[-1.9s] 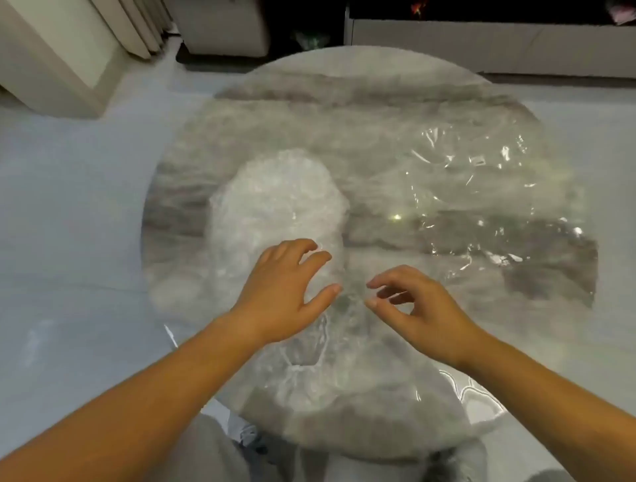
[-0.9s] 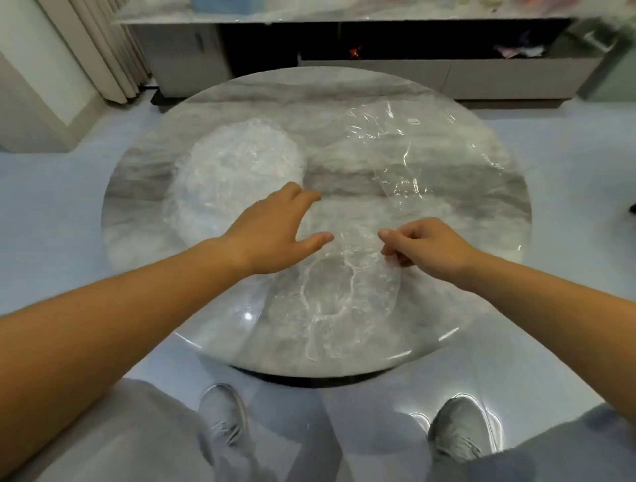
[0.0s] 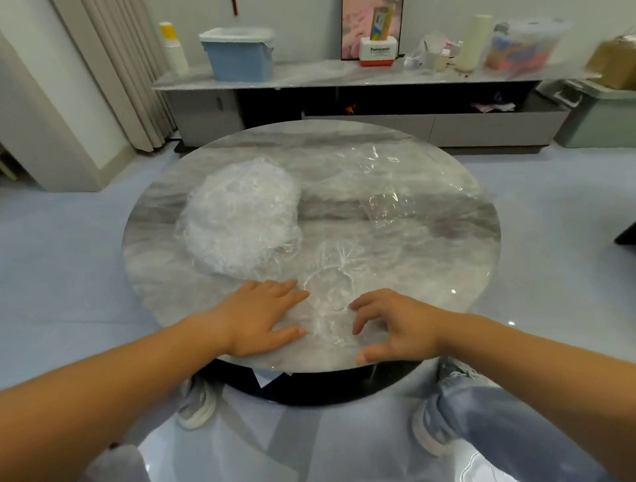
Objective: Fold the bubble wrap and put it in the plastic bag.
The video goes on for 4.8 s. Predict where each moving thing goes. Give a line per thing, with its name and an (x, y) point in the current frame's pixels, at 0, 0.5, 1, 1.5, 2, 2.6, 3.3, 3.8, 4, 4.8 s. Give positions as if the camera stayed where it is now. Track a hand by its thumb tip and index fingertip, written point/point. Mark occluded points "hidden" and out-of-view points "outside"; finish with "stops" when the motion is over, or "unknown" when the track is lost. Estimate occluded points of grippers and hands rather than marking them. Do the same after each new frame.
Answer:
clear crinkled plastic wrap: (333, 293) (338, 280) (335, 279) (333, 274) (330, 267) (335, 268) (337, 274) (324, 293) stops
left hand: (304, 330)/(310, 287) (319, 325)/(323, 305) (319, 306)/(317, 308) (323, 298)/(314, 289) (323, 270)/(299, 265) (328, 269)/(311, 252) (328, 274)/(312, 252) (324, 271)/(315, 260) (333, 276)/(308, 279) (312, 285)/(302, 279)
right hand: (355, 360)/(352, 335) (357, 336)/(353, 318) (346, 331)/(346, 316) (354, 288)/(352, 297) (345, 273)/(354, 264) (346, 281)/(359, 269) (332, 243)/(331, 239) (334, 310)/(335, 304) (337, 314)/(335, 312) (344, 311)/(335, 289)

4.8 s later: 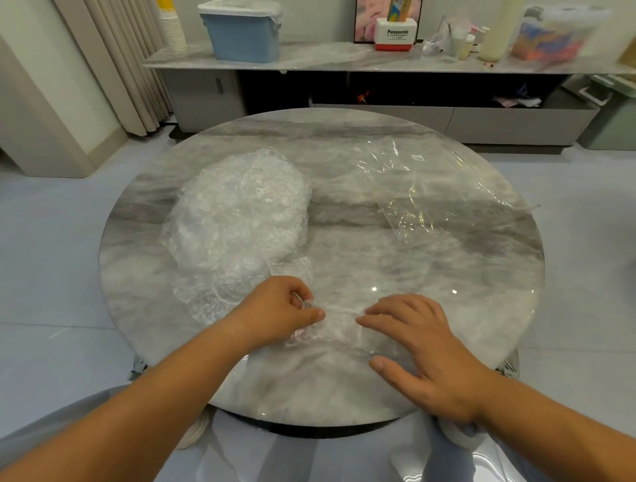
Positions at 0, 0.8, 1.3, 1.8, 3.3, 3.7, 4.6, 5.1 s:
clear crinkled plastic wrap: (343, 328) (340, 326) (363, 322) (371, 319) (366, 327) (351, 317) (389, 275) (462, 193)
left hand: (326, 311)/(314, 302) (331, 304)/(310, 310) (336, 300)/(347, 306) (350, 310)/(350, 300) (361, 316)/(350, 306) (354, 291)/(355, 302) (384, 271)/(381, 253) (460, 245)/(435, 245)
right hand: (370, 353)/(357, 320) (350, 361)/(340, 333) (378, 336)/(366, 309) (377, 346)/(368, 336) (374, 306)/(381, 300) (361, 346)/(351, 316) (421, 263)/(405, 276) (500, 169)/(472, 187)

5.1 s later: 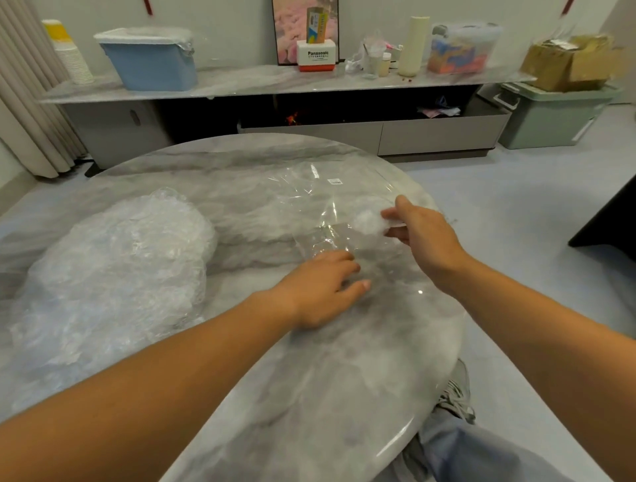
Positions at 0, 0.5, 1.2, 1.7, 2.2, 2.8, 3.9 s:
clear crinkled plastic wrap: (370, 223) (358, 270) (361, 304) (355, 292) (341, 286) (358, 238) (348, 250)
transparent plastic bag: (346, 217) (333, 248) (346, 247) (340, 241) (332, 236) (322, 237) (316, 248)
left hand: (371, 283)/(353, 280) (330, 345)/(325, 327) (337, 327)/(329, 293) (347, 315)/(326, 258) (355, 309)/(329, 249) (357, 327)/(329, 266) (338, 328)/(321, 279)
right hand: (399, 196)/(378, 215) (393, 243)/(371, 267) (401, 257)/(376, 296) (402, 250)/(369, 285) (382, 240)/(348, 279) (413, 205)/(366, 245) (411, 229)/(384, 253)

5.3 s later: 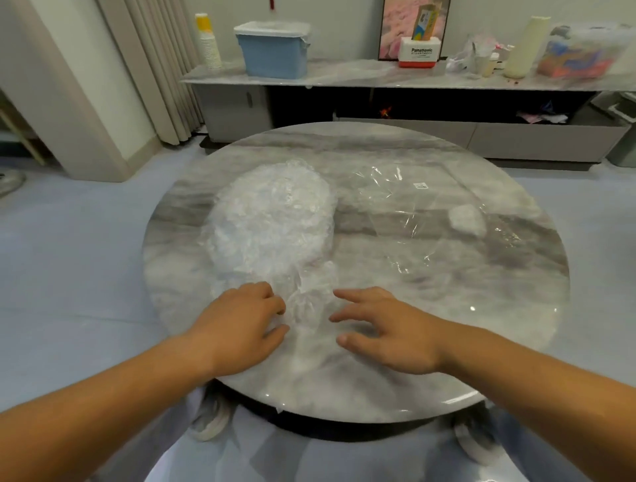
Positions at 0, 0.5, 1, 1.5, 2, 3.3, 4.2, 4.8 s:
clear crinkled plastic wrap: (293, 298) (352, 313) (362, 311) (361, 316) (362, 312) (352, 308) (342, 327) (348, 325)
left hand: (291, 325)/(283, 313) (332, 367)/(331, 338) (349, 360)/(346, 361) (339, 329)/(342, 334) (347, 329)/(339, 321) (342, 318)/(321, 251) (333, 303)/(321, 315) (336, 315)/(304, 298)
right hand: (336, 336)/(325, 315) (391, 361)/(386, 352) (376, 378)/(376, 352) (372, 361)/(379, 343) (379, 320)/(380, 335) (354, 285)/(355, 279) (376, 357)/(367, 343) (386, 367)/(375, 346)

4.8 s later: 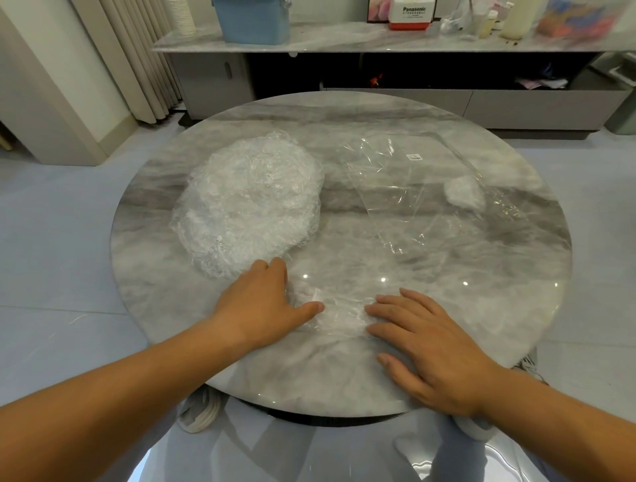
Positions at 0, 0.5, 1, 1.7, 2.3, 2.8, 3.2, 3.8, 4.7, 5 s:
clear crinkled plastic wrap: (338, 313) (319, 305) (332, 308) (364, 306) (358, 322) (359, 327) (354, 315) (345, 309) (463, 185) (470, 225)
left hand: (325, 302)/(289, 284) (324, 303)/(289, 299) (323, 290)/(303, 291) (337, 297)/(347, 292) (361, 309)/(351, 291) (360, 315)/(350, 305) (351, 300)/(334, 295) (346, 300)/(344, 295) (468, 247)/(450, 249) (469, 257)/(439, 259)
right hand: (380, 356)/(368, 333) (332, 348)/(329, 334) (332, 356)/(322, 329) (373, 355)/(362, 334) (392, 341)/(375, 339) (374, 273)/(395, 260) (369, 280)/(369, 280) (366, 345)/(345, 314) (519, 158)/(487, 182) (522, 195)/(489, 225)

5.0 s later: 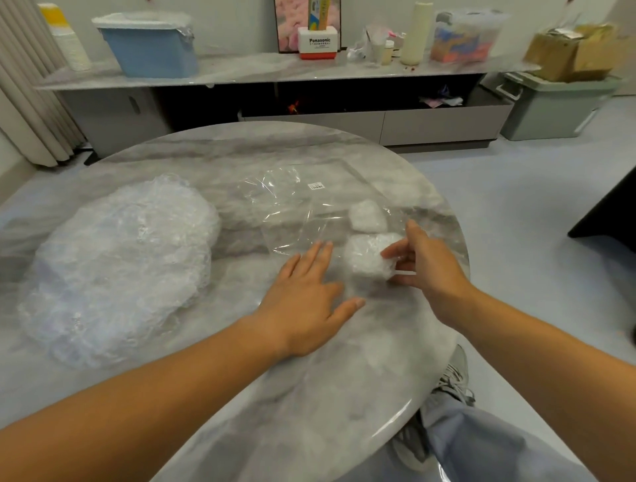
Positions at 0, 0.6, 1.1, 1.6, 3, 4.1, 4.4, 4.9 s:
clear crinkled plastic wrap: (370, 255) (357, 263) (343, 229) stops
clear crinkled plastic wrap: hidden hidden hidden hidden (162, 365) (206, 383) (204, 389) (213, 389)
transparent plastic bag: (323, 214) (331, 214) (321, 214) (323, 220) (302, 242) stops
left hand: (362, 296)/(343, 295) (363, 280)/(332, 229) (361, 302)/(335, 249) (356, 309)/(330, 257) outside/(222, 396) outside/(190, 460) outside/(198, 445) (190, 433)/(192, 410)
right hand: (407, 223)/(382, 257) (402, 219)/(366, 262) (399, 194)/(350, 226) (409, 212)/(381, 241) (219, 359)/(232, 348) outside/(227, 454) (215, 471)/(231, 449) (236, 400)/(240, 423)

